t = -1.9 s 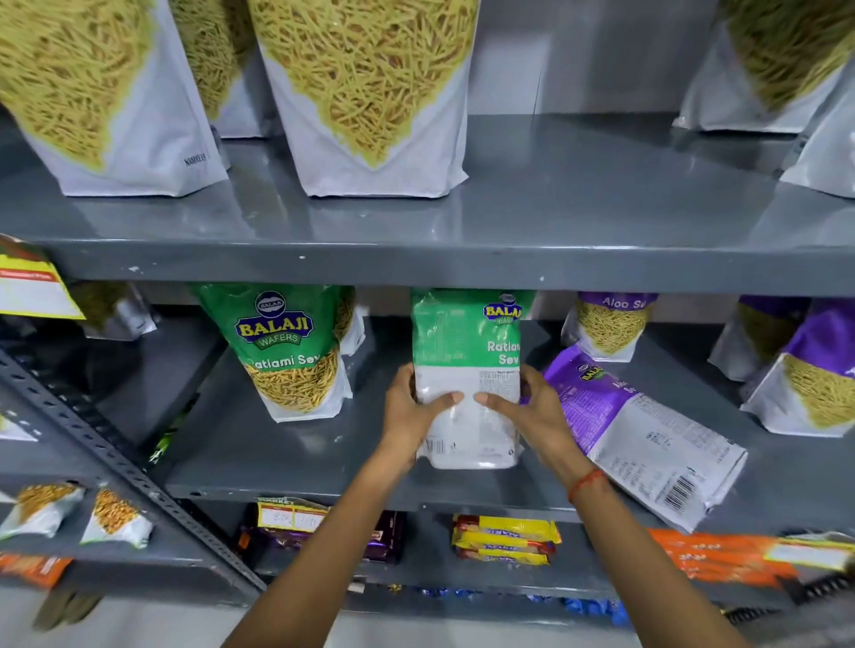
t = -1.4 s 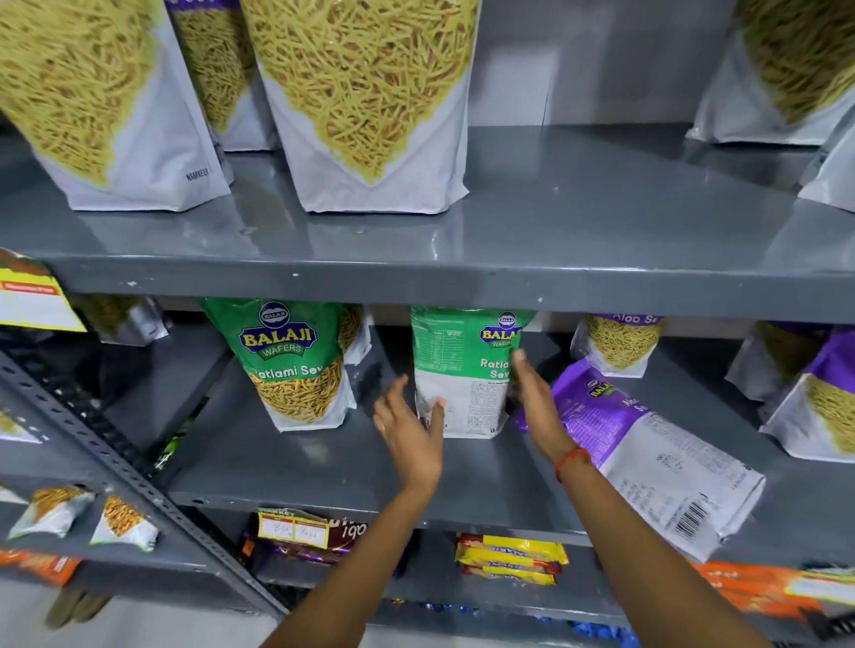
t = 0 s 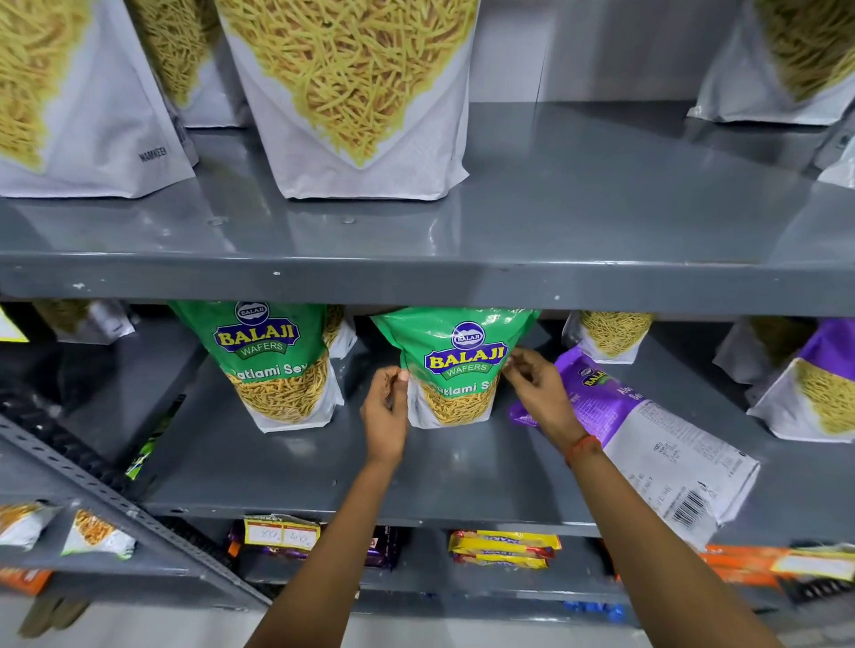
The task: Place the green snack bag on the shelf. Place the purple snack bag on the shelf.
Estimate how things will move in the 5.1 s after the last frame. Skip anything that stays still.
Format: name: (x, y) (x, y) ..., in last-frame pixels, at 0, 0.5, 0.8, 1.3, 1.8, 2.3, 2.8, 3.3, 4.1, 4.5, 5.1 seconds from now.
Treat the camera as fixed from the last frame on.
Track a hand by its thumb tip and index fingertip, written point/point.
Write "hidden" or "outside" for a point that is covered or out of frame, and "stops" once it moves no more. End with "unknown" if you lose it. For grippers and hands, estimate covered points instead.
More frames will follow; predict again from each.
purple Balaji Aloo Sev bag: (648, 446) (648, 446) (648, 446) (615, 435) (632, 445) (653, 379) (658, 375) (649, 371) (643, 369) (679, 360) (679, 360)
purple Balaji Aloo Sev bag: (815, 385) (815, 385) (815, 385) (815, 385) (815, 385) (815, 385) (815, 385) (815, 385) (815, 385) (815, 385) (816, 353)
left hand: (405, 377)/(408, 380) (415, 407)/(403, 375) (437, 421)/(397, 381) (529, 438)/(475, 417) (636, 449)/(622, 456) (658, 391)/(648, 371) (685, 445)/(648, 420) (704, 422)/(619, 383) (606, 389)/(619, 372) (695, 403)/(644, 360) (816, 438)/(763, 400)
right hand: (502, 367)/(498, 354) (465, 424)/(481, 372) (531, 399)/(531, 355) (628, 415)/(633, 383) (671, 410)/(667, 426) (710, 391)/(704, 374) (703, 403)/(714, 393) (689, 418)/(683, 407) (678, 417)/(679, 387) (801, 401)/(803, 364) outside

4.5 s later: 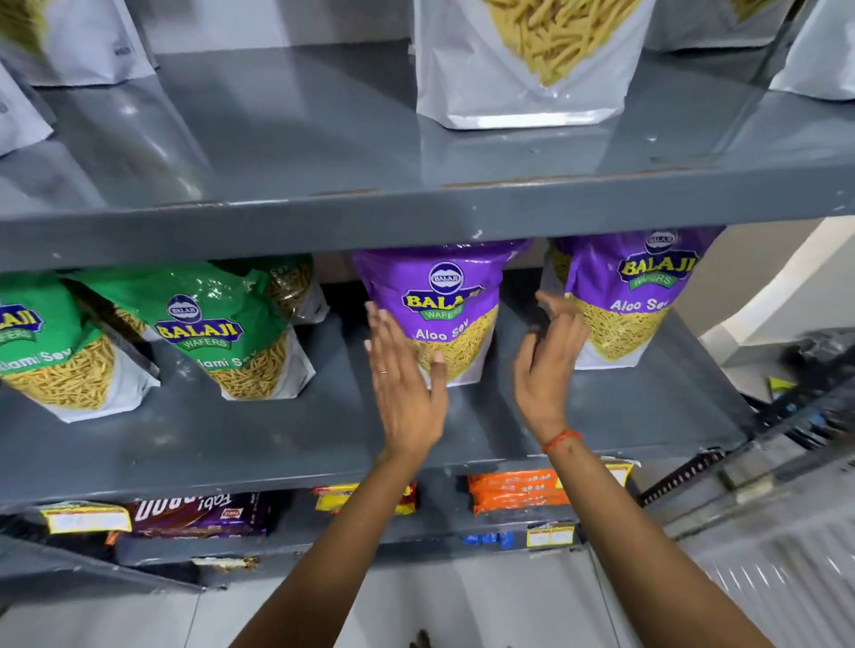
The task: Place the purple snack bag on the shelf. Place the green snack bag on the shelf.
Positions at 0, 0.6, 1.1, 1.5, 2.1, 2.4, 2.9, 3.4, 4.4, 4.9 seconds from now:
purple Balaji Aloo Sev bag: (438, 311) (438, 311) (438, 311) (438, 311) (438, 311) (444, 311) (460, 366) (458, 364) (457, 375) (457, 375)
purple Balaji Aloo Sev bag: (635, 294) (617, 287) (671, 343) (694, 344) (547, 425) stops
left hand: (432, 347)/(378, 311) (596, 366)/(563, 337) (644, 433)/(608, 405) (655, 437)/(600, 390) (422, 372)/(362, 351) (431, 382)/(419, 365) (448, 444)/(421, 408) (458, 451)/(417, 399) (347, 431)/(285, 370) (215, 395)/(199, 363)
right hand: (537, 334)/(537, 299) (636, 355)/(642, 325) (677, 433)/(685, 384) (706, 423)/(727, 383) (474, 360)/(518, 324) (459, 368)/(472, 340) (491, 418)/(488, 393) (549, 324)/(544, 319) (435, 423)/(429, 391) (261, 358)/(301, 336)

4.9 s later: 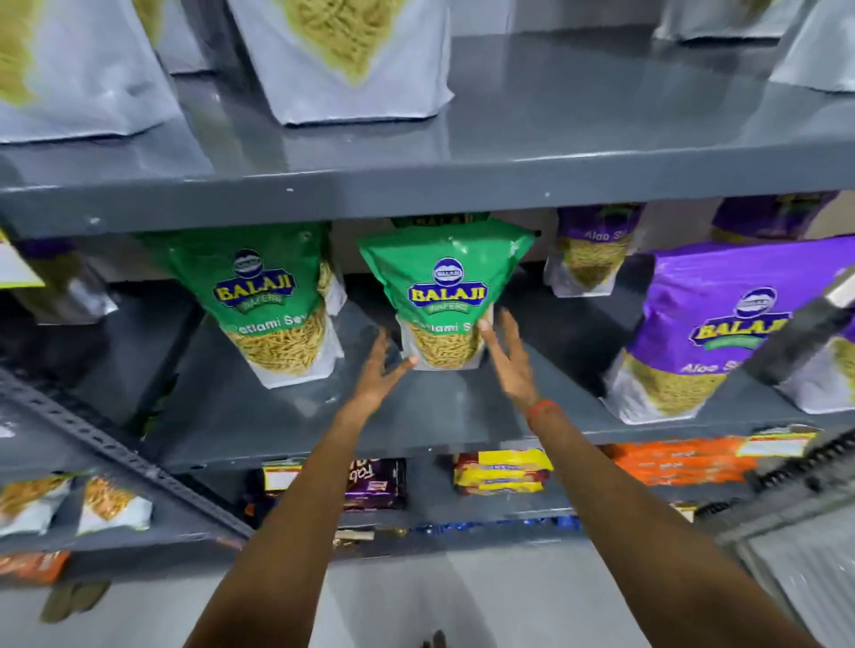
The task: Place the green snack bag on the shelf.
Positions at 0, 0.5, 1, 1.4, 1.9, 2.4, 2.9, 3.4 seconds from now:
green Balaji Ratlami Sev bag: (446, 294) (473, 356) (476, 360) (475, 350) stops
green Balaji Ratlami Sev bag: (261, 302) (261, 302) (261, 302) (261, 302) (261, 302) (261, 302) (261, 302) (266, 344)
left hand: (414, 362)/(385, 334) (449, 417)/(431, 388) (406, 366)/(400, 346) (408, 361)/(407, 348) (466, 418)/(436, 378) (397, 401)/(341, 340) (263, 355)/(219, 328) (251, 431)/(249, 404)
right hand: (480, 324)/(497, 307) (504, 385)/(500, 368) (561, 335)/(556, 323) (564, 320)/(553, 322) (503, 378)/(504, 350) (496, 399)/(501, 319) (296, 342)/(342, 316) (274, 422)/(307, 388)

